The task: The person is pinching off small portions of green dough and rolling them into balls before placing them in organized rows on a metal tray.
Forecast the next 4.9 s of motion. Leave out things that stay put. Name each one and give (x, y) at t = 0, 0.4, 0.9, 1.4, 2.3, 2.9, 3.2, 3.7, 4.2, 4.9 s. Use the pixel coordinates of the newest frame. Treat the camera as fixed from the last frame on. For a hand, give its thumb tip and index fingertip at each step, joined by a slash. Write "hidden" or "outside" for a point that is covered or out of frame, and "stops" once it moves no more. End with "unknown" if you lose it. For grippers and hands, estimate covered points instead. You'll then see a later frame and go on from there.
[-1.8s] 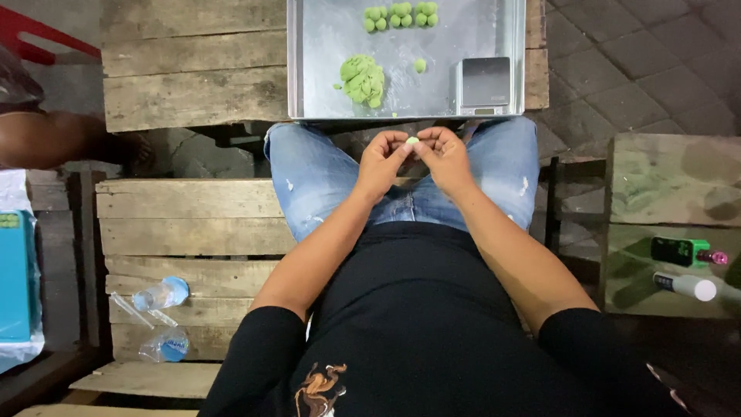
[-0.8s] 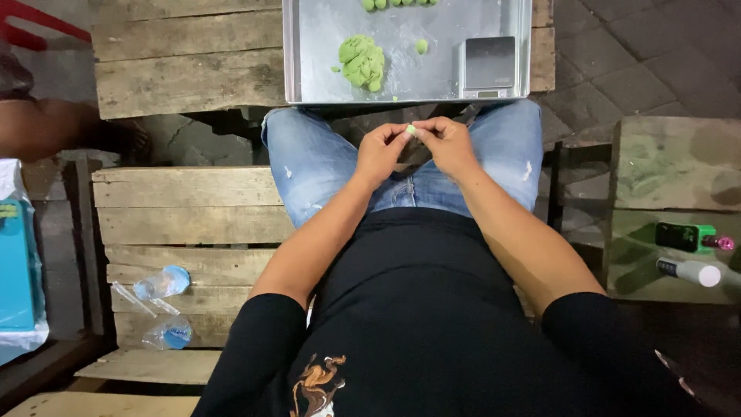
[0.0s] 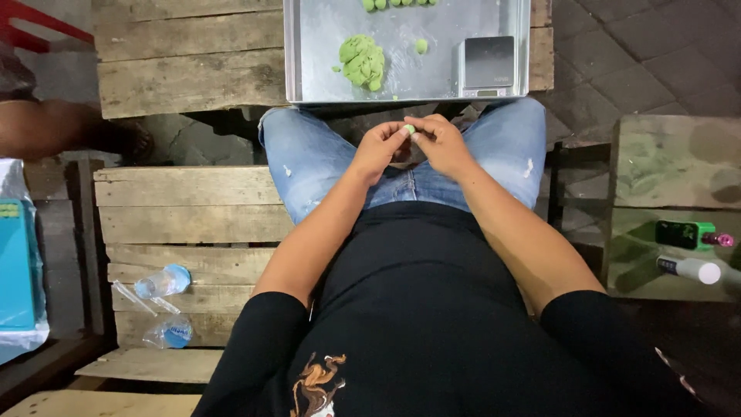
small green dough ball: (409, 129) (392, 120) (387, 133) (389, 136) (398, 127) (401, 129) (404, 132) (395, 130) (382, 159) (377, 165)
left hand: (408, 130)/(411, 128) (393, 122)/(394, 111) (387, 131)/(390, 123) (384, 141)/(392, 121) (395, 130)/(400, 119) (399, 130)/(400, 120) (402, 138)/(406, 130) (390, 125)/(394, 122) (347, 112)/(399, 91) (328, 112)/(400, 86)
right hand: (414, 134)/(408, 121) (435, 129)/(421, 127) (390, 49)/(384, 42) (392, 54)/(382, 52) (404, 132)/(406, 112) (410, 130)/(409, 117) (406, 136)/(410, 124) (399, 137)/(399, 120) (387, 162)/(389, 155) (396, 150)/(398, 141)

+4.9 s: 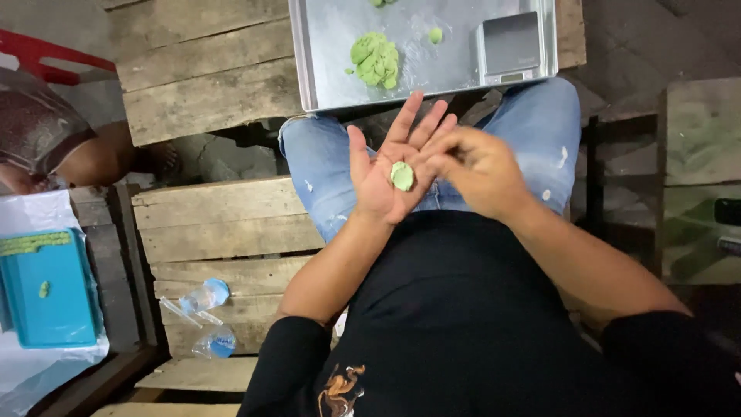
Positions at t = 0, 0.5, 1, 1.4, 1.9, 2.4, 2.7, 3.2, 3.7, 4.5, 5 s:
left hand: (348, 128)/(420, 91) (353, 161)/(432, 109) (372, 255)/(387, 148) (340, 136)/(426, 85) (340, 167)/(394, 93) (344, 175)/(374, 88) (367, 212)/(408, 106) (412, 232)/(412, 105) (450, 280)/(453, 153) (467, 292)/(471, 162) (412, 261)/(413, 125)
right hand: (421, 161)/(423, 151) (397, 255)/(370, 125) (530, 246)/(532, 165) (399, 291)/(361, 186) (403, 301)/(379, 191) (398, 266)/(379, 144) (427, 277)/(394, 157) (467, 332)/(429, 197) (490, 287)/(455, 147) (517, 268)/(497, 123) (484, 325)/(446, 200)

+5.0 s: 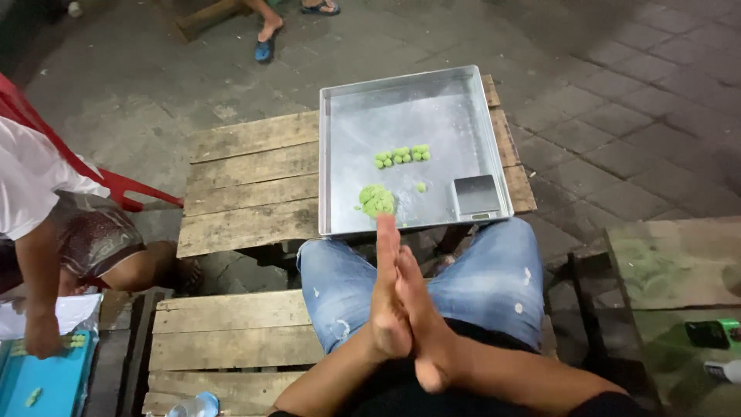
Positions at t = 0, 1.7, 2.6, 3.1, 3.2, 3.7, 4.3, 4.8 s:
small green dough ball: hidden hidden hidden (414, 292) (415, 294) (418, 307) (419, 301) (419, 296)
left hand: (383, 318)/(387, 234) (407, 328)/(409, 242) (379, 307)/(383, 232) (384, 319)/(392, 238) (376, 303)/(381, 229) (418, 291)/(397, 233) (381, 292)/(385, 226) (394, 297)/(401, 232)
right hand: (439, 378)/(406, 278) (438, 338)/(435, 236) (423, 374)/(391, 282) (431, 330)/(419, 236) (430, 354)/(408, 258) (440, 354)/(424, 243) (423, 359)/(399, 267) (428, 329)/(418, 238)

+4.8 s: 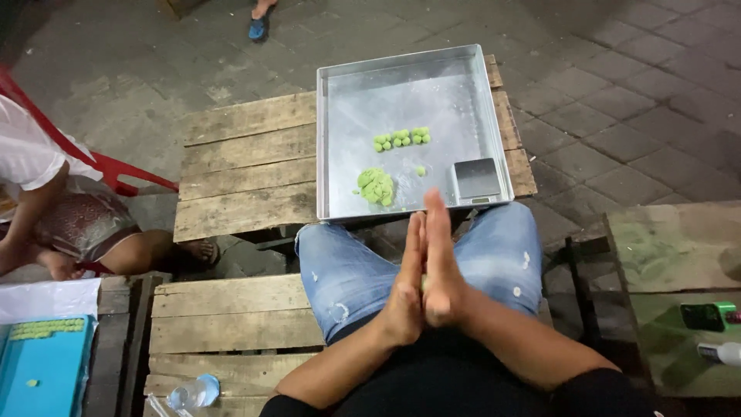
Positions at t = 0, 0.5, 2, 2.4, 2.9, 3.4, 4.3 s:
left hand: (398, 283)/(405, 217) (381, 275)/(397, 205) (384, 260)/(399, 202) (389, 260)/(403, 209) (395, 277)/(407, 213) (381, 263)/(393, 204) (394, 266)/(408, 208)
right hand: (432, 315)/(424, 222) (422, 323)/(417, 232) (424, 340)/(421, 229) (423, 345)/(408, 243) (433, 296)/(427, 213) (422, 310)/(408, 230) (430, 284)/(427, 198)

